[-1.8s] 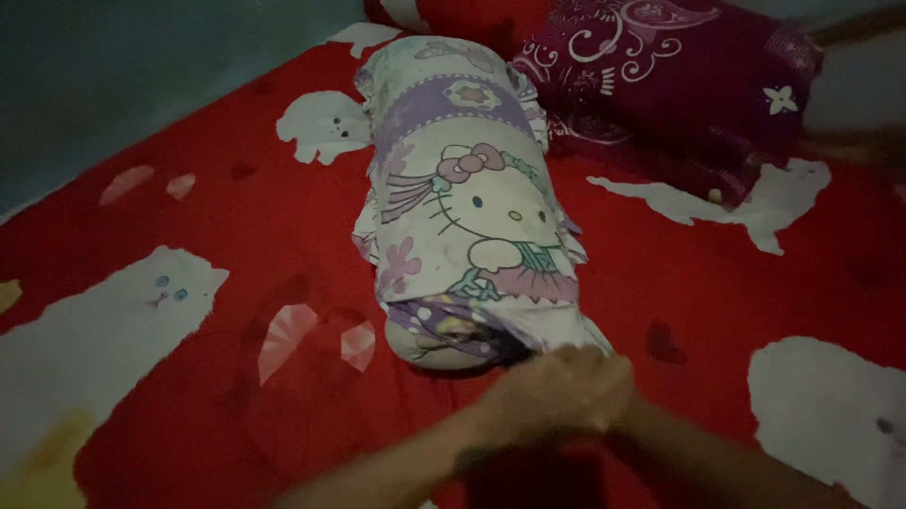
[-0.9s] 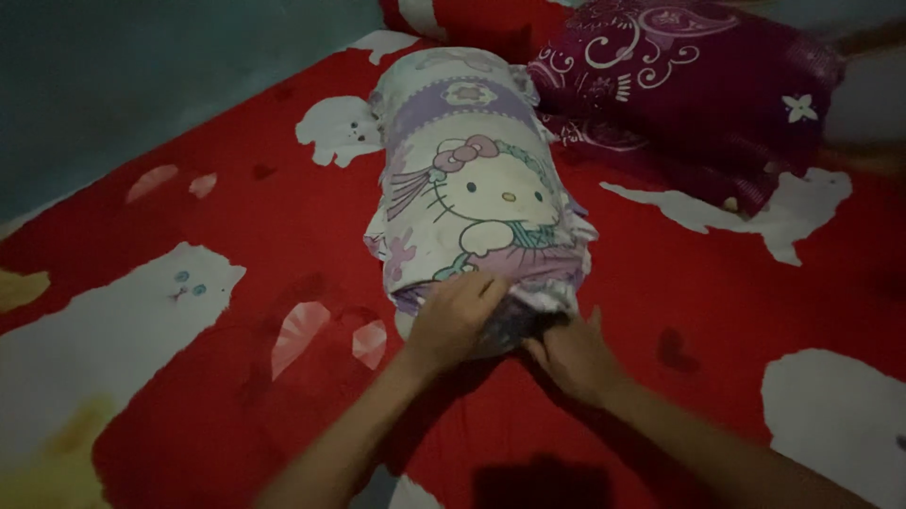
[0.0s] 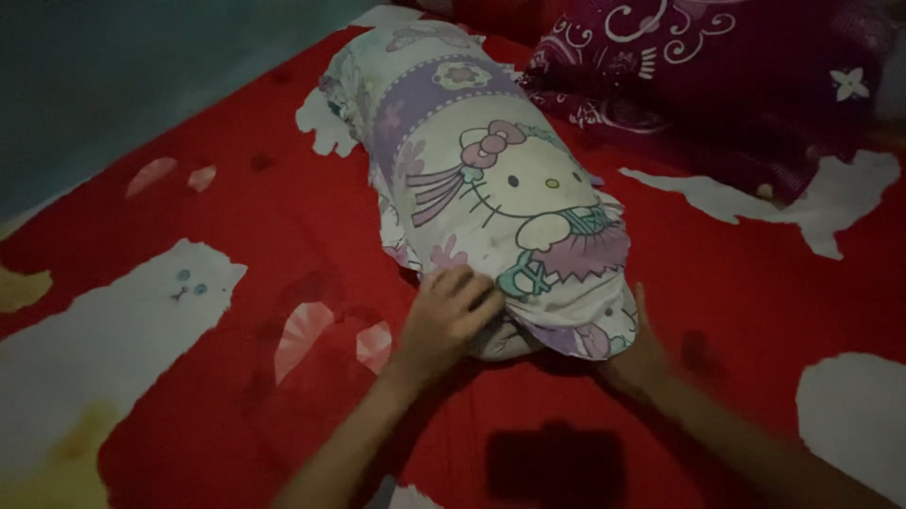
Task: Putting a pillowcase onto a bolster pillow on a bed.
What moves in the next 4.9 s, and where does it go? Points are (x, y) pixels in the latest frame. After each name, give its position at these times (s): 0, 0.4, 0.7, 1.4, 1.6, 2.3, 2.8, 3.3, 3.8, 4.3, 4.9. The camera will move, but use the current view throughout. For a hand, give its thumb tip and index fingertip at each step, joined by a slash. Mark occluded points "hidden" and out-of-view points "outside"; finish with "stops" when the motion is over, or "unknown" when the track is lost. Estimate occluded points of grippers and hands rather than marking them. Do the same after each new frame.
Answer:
Hello Kitty pillowcase: (478, 181) (476, 179) (458, 170) (444, 166) (439, 169) (439, 167) (437, 168) (414, 171) (446, 179) (447, 189) (393, 185)
beige bolster pillow: (503, 344) (492, 346) (466, 345) (465, 341) (480, 337) (500, 337) (474, 348) (456, 366) (459, 383) (495, 384) (497, 357)
left hand: (484, 313)/(496, 294) (477, 269)/(468, 261) (463, 238)/(459, 239) (449, 236)/(446, 245) (443, 257)/(436, 256) (504, 268)/(505, 244) (410, 226)/(408, 255) (357, 243)/(374, 260) (499, 315)/(487, 277) (496, 331)/(490, 308) (501, 307)/(486, 242)
right hand: (582, 339)/(577, 297) (593, 352)/(586, 301) (497, 325)/(511, 291) (549, 346)/(532, 336) (599, 243)/(589, 254) (553, 198)/(549, 223) (556, 251)/(547, 212) (508, 151)/(502, 173) (504, 379)/(486, 353) (580, 307)/(578, 296) (508, 274)/(495, 268)

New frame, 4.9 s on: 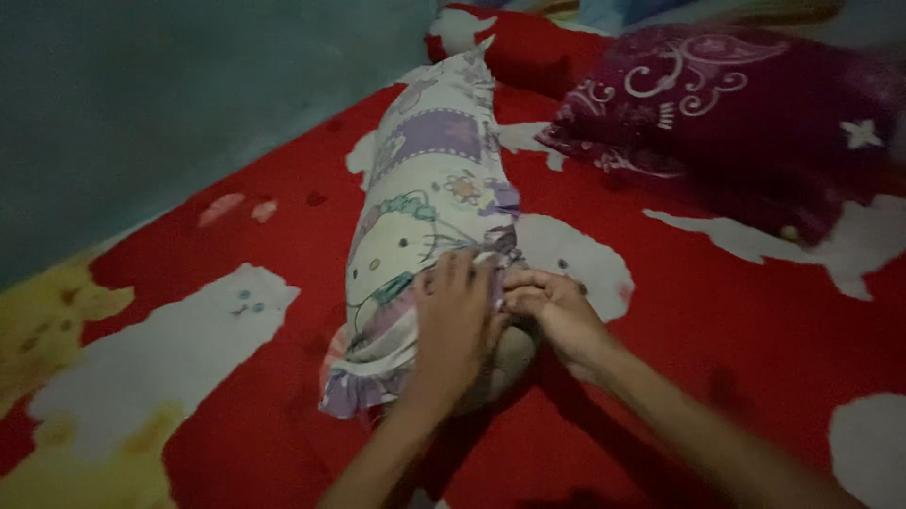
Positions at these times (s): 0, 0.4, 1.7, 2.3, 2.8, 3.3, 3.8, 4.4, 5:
Hello Kitty pillowcase: (422, 215) (296, 170) (299, 188) (309, 203) (313, 201) (343, 202) (342, 230) (490, 206) (492, 196)
beige bolster pillow: (504, 365) (327, 334) (379, 338) (385, 364) (374, 373) (392, 379) (408, 401) (512, 382) (530, 370)
left hand: (507, 319)/(494, 262) (250, 334)/(217, 313) (332, 254)/(322, 266) (330, 288)/(311, 293) (386, 241)/(383, 237) (426, 297)/(436, 270) (308, 407)/(294, 379) (426, 356)/(427, 322) (448, 365)/(449, 334)
right hand: (518, 293)/(508, 288) (422, 368)/(430, 301) (316, 332)/(343, 262) (332, 345)/(343, 300) (385, 300)/(406, 252) (412, 303)/(415, 285) (426, 283)/(439, 264) (521, 302)/(535, 284) (564, 311)/(580, 293)

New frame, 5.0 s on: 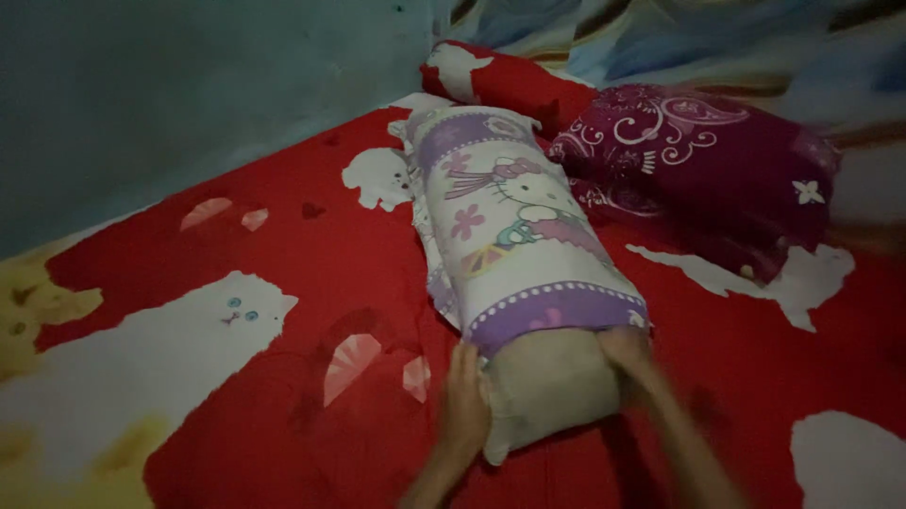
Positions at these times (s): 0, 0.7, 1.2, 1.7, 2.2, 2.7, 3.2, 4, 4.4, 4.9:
Hello Kitty pillowcase: (517, 219) (522, 229) (511, 209) (500, 232) (511, 210) (495, 193) (490, 188) (484, 200) (488, 206) (485, 212)
beige bolster pillow: (549, 382) (576, 377) (568, 329) (549, 367) (569, 326) (546, 297) (525, 286) (498, 307) (496, 319) (461, 318)
left hand: (479, 374)/(480, 344) (479, 350)/(478, 326) (468, 347)/(469, 331) (427, 359)/(417, 353) (482, 381)/(473, 367) (479, 351)/(471, 316) (453, 325)/(452, 322) (490, 362)/(492, 349) (509, 352)/(506, 329) (532, 350)/(529, 329)
right hand: (576, 329)/(587, 313) (500, 407)/(517, 340) (501, 313)/(518, 284) (476, 383)/(478, 333) (489, 350)/(492, 313) (504, 275)/(507, 248) (485, 253)/(489, 241) (459, 289)/(473, 279) (526, 317)/(514, 271) (479, 313)/(468, 283)

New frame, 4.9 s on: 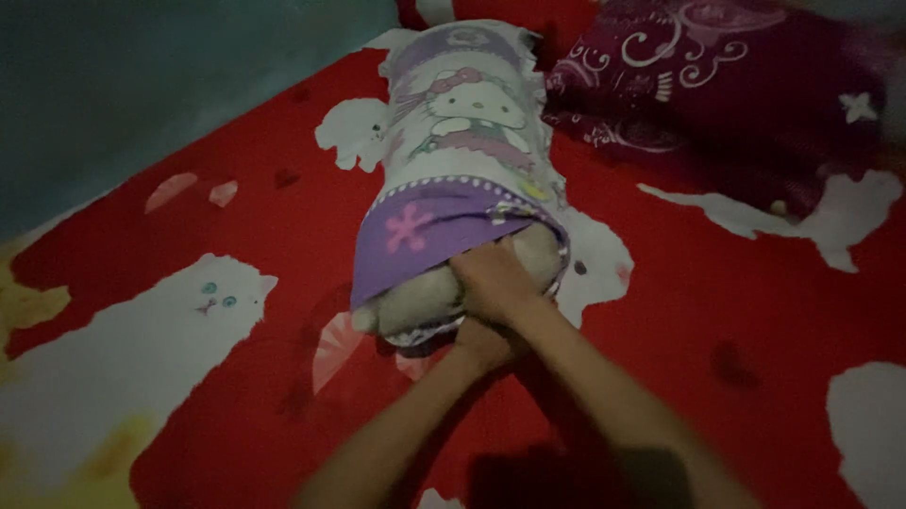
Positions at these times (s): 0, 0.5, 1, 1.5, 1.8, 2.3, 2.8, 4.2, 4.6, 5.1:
Hello Kitty pillowcase: (467, 156) (445, 148) (474, 159) (470, 158) (481, 158) (514, 164) (511, 170) (516, 174) (505, 178) (513, 172)
beige bolster pillow: (446, 290) (444, 284) (436, 302) (420, 309) (428, 311) (460, 323) (417, 335) (475, 354) (462, 359) (474, 352)
left hand: (532, 322)/(527, 297) (515, 346)/(508, 318) (536, 339)/(528, 314) (510, 292)/(511, 289) (528, 308)/(524, 302) (569, 348)/(578, 307) (545, 324)/(560, 300) (505, 313)/(520, 290) (513, 310)/(518, 292) (546, 278)/(533, 271)
right hand: (467, 283)/(451, 247) (397, 296)/(387, 262) (543, 275)/(552, 251) (551, 279)/(543, 277) (536, 286)/(544, 279) (576, 287)/(580, 290) (585, 290)/(576, 293) (538, 321)/(532, 315) (520, 318)/(521, 322) (549, 326)/(567, 314)

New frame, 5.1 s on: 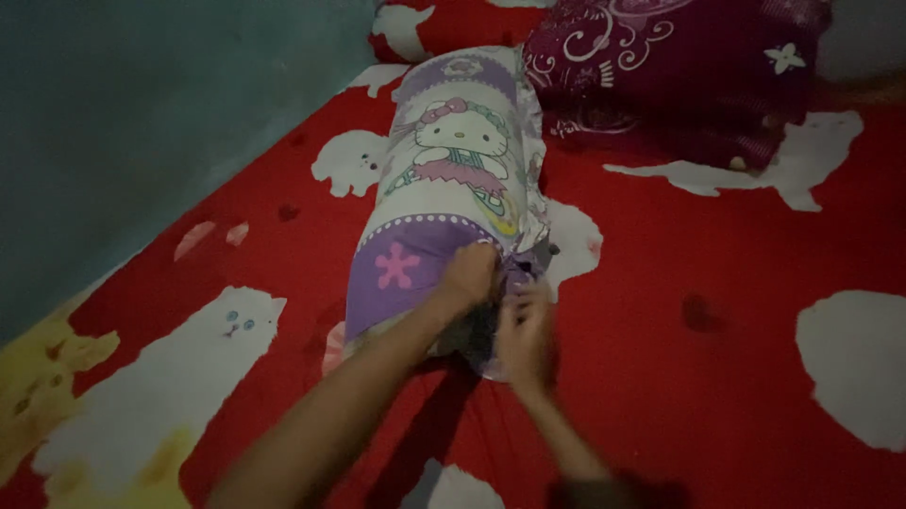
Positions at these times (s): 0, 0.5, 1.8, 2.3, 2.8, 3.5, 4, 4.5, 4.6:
Hello Kitty pillowcase: (453, 181) (448, 180) (452, 185) (450, 188) (447, 192) (434, 190) (427, 196) stops
beige bolster pillow: (446, 339) (445, 328) (444, 337) (443, 342) (393, 340) (402, 331) (385, 337) stops
left hand: (502, 267)/(492, 263) (505, 254)/(483, 260) (506, 267)/(491, 274) (512, 289)/(498, 277) (498, 289)/(486, 276) (451, 366)/(457, 340) (431, 355)/(434, 330) (434, 359)/(444, 329) (436, 351)/(445, 323)
right hand: (503, 305)/(519, 293) (539, 282)/(525, 287) (542, 241)/(540, 259) (547, 277)/(541, 288) (541, 274)/(542, 294) (514, 298)/(517, 272) (496, 328)/(467, 308) (490, 325)/(470, 305) (482, 328)/(475, 310)

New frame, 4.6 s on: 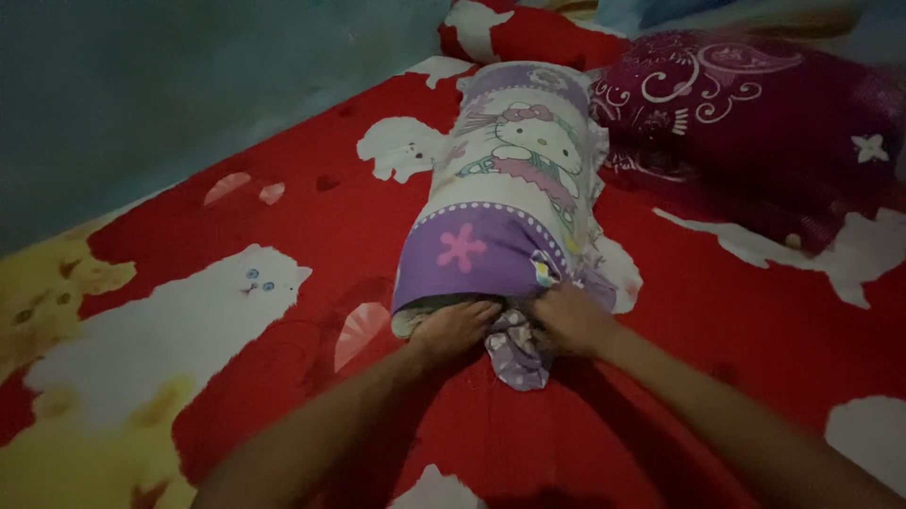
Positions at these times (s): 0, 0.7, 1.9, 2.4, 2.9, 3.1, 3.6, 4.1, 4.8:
Hello Kitty pillowcase: (507, 187) (516, 166) (517, 152) (538, 125) (538, 128) (533, 133) (545, 165) (544, 176) (541, 193)
beige bolster pillow: (432, 308) (460, 281) (491, 239) (521, 176) (529, 180) (524, 187) hidden hidden hidden
left hand: (477, 341)/(491, 316) (530, 286)/(532, 272) (484, 297)/(477, 256) (516, 235)/(520, 206) (519, 226)/(513, 215) (511, 217)/(506, 183) (513, 248)/(523, 235) (512, 256)/(512, 259) (542, 289)/(538, 242)
right hand: (535, 330)/(532, 311) (564, 261)/(561, 255) (575, 236)/(565, 213) (567, 208)/(552, 197) (575, 204)/(552, 176) (571, 213)/(547, 185) (572, 249)/(563, 242) (578, 268)/(559, 242) (559, 266)/(543, 254)

